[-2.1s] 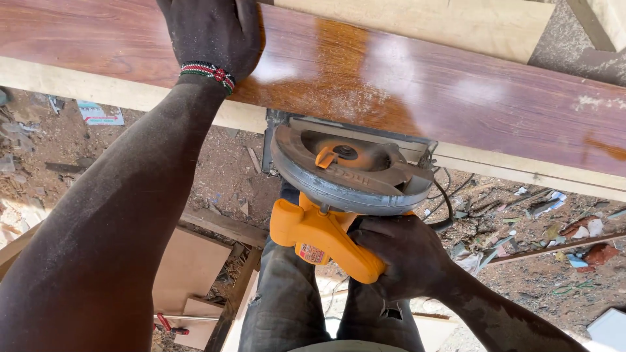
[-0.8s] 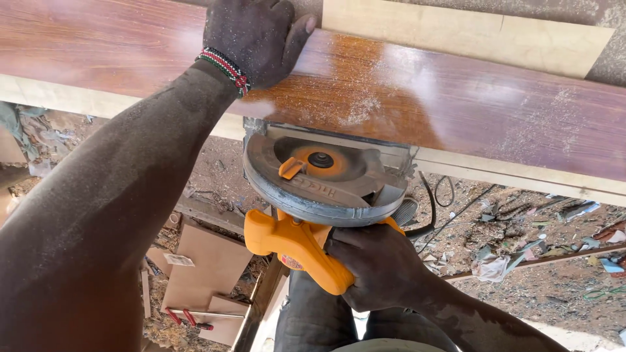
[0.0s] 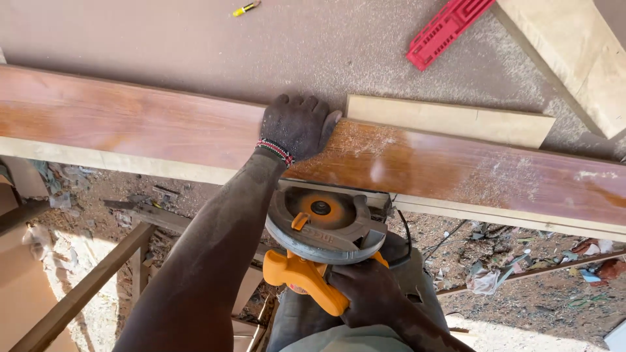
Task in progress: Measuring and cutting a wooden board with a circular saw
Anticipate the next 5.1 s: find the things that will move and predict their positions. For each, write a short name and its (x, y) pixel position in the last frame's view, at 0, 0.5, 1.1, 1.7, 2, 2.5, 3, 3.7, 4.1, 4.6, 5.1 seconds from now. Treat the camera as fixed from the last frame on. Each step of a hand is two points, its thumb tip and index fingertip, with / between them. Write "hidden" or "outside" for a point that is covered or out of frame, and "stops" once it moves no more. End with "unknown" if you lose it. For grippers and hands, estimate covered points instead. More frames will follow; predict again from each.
orange and grey circular saw: (323, 238) (316, 236) (308, 241) (306, 233) (296, 229) (283, 234) (270, 230) (263, 232) (257, 231) (242, 230) (228, 229)
left hand: (339, 112)/(321, 115) (338, 111)/(326, 114) (338, 110)/(323, 115) (345, 108)/(326, 115) (344, 110)/(324, 117) (343, 112)/(326, 117) (347, 125)/(329, 115) (93, 57)/(79, 64) (102, 60)/(85, 68) (108, 61)/(89, 68) (107, 54)/(83, 65)
right hand: (341, 295)/(334, 287) (338, 295)/(329, 281) (331, 305)/(326, 287) (324, 300)/(327, 283) (316, 297)/(319, 283) (302, 294)/(302, 284) (284, 292)/(288, 282) (285, 290)/(281, 283) (280, 292)/(267, 276) (262, 291)/(249, 273) (245, 289)/(236, 275)

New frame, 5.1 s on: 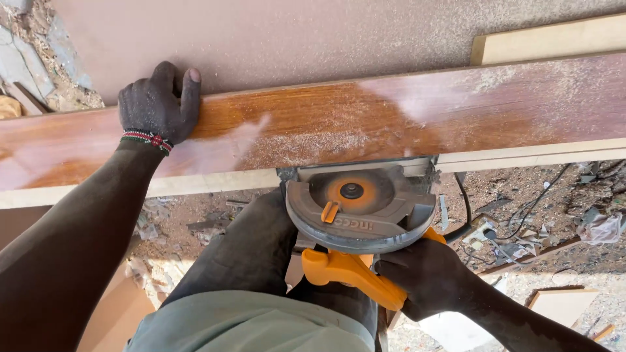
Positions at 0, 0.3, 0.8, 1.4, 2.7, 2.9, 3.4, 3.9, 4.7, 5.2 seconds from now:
orange and grey circular saw: (358, 227) (348, 226) (329, 227) (312, 228) (258, 229) (251, 229) (228, 231) (208, 230) (186, 231) (185, 235)
left hand: (195, 72)/(174, 90) (194, 76)/(175, 95) (196, 78)/(177, 96) (201, 65)/(178, 86) (203, 67)/(181, 84) (203, 68)/(183, 81) (208, 67)/(182, 83) (206, 64)/(182, 77) (202, 64)/(182, 74) (198, 68)/(182, 74)
right hand: (398, 288)/(385, 274) (372, 283)/(380, 279) (351, 280)/(360, 276) (333, 284)/(346, 282) (295, 294)/(285, 279) (285, 297)/(274, 278) (257, 300)/(258, 284) (231, 299)/(231, 283) (208, 303)/(205, 282) (208, 302)/(202, 285)

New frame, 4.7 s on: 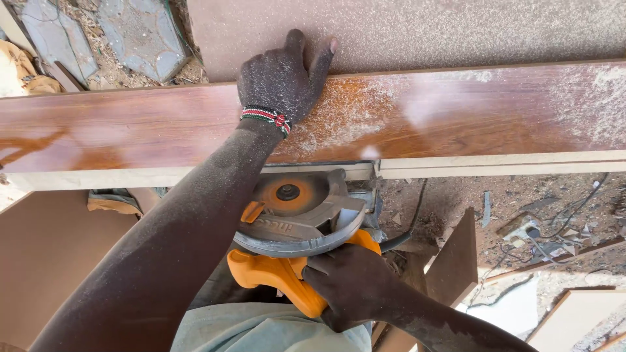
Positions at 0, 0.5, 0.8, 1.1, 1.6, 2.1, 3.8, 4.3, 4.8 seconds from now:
orange and grey circular saw: (293, 230) (293, 234) (295, 231) (294, 231) (291, 230) (316, 221) (288, 231) (258, 232) (216, 232)
left hand: (335, 47)/(301, 57) (335, 51)/(303, 58) (336, 48)/(304, 57) (333, 44)/(304, 56) (288, 72)/(269, 55) outside unknown
right hand: (325, 307)/(323, 285) (325, 306)/(319, 288) (324, 305)/(322, 284) (326, 303)/(323, 288) (320, 296)/(304, 277) (345, 290)/(322, 265) (315, 296)/(292, 272) (284, 300)/(280, 288) (237, 289)/(227, 284)

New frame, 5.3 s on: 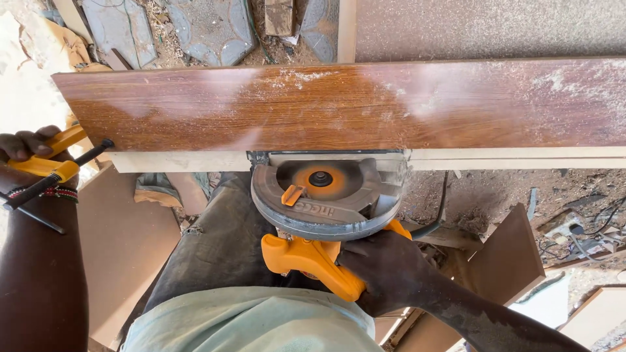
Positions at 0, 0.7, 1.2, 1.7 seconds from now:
orange and grey circular saw: (325, 215) (275, 214) (244, 208) (209, 208)
left hand: outside/(21, 158) outside/(29, 155) outside/(13, 156) outside/(10, 147)
right hand: (349, 289)/(350, 271) (299, 290)/(284, 262) (265, 283)/(267, 263) (218, 286)/(227, 263)

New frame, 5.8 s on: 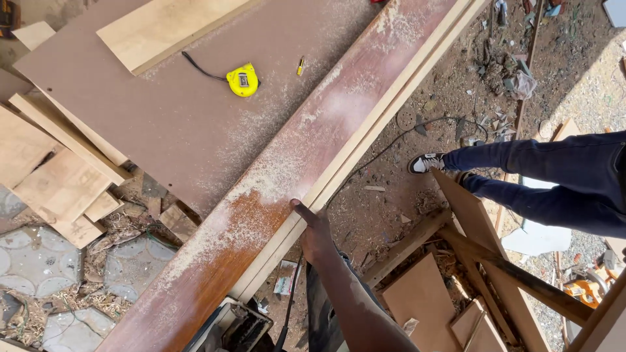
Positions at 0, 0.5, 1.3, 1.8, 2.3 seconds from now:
orange and grey circular saw: (235, 330) (235, 330) (215, 348) (224, 340) (223, 335)
right hand: (294, 205)/(302, 200) (298, 196)/(318, 188) outside/(248, 351) outside outside

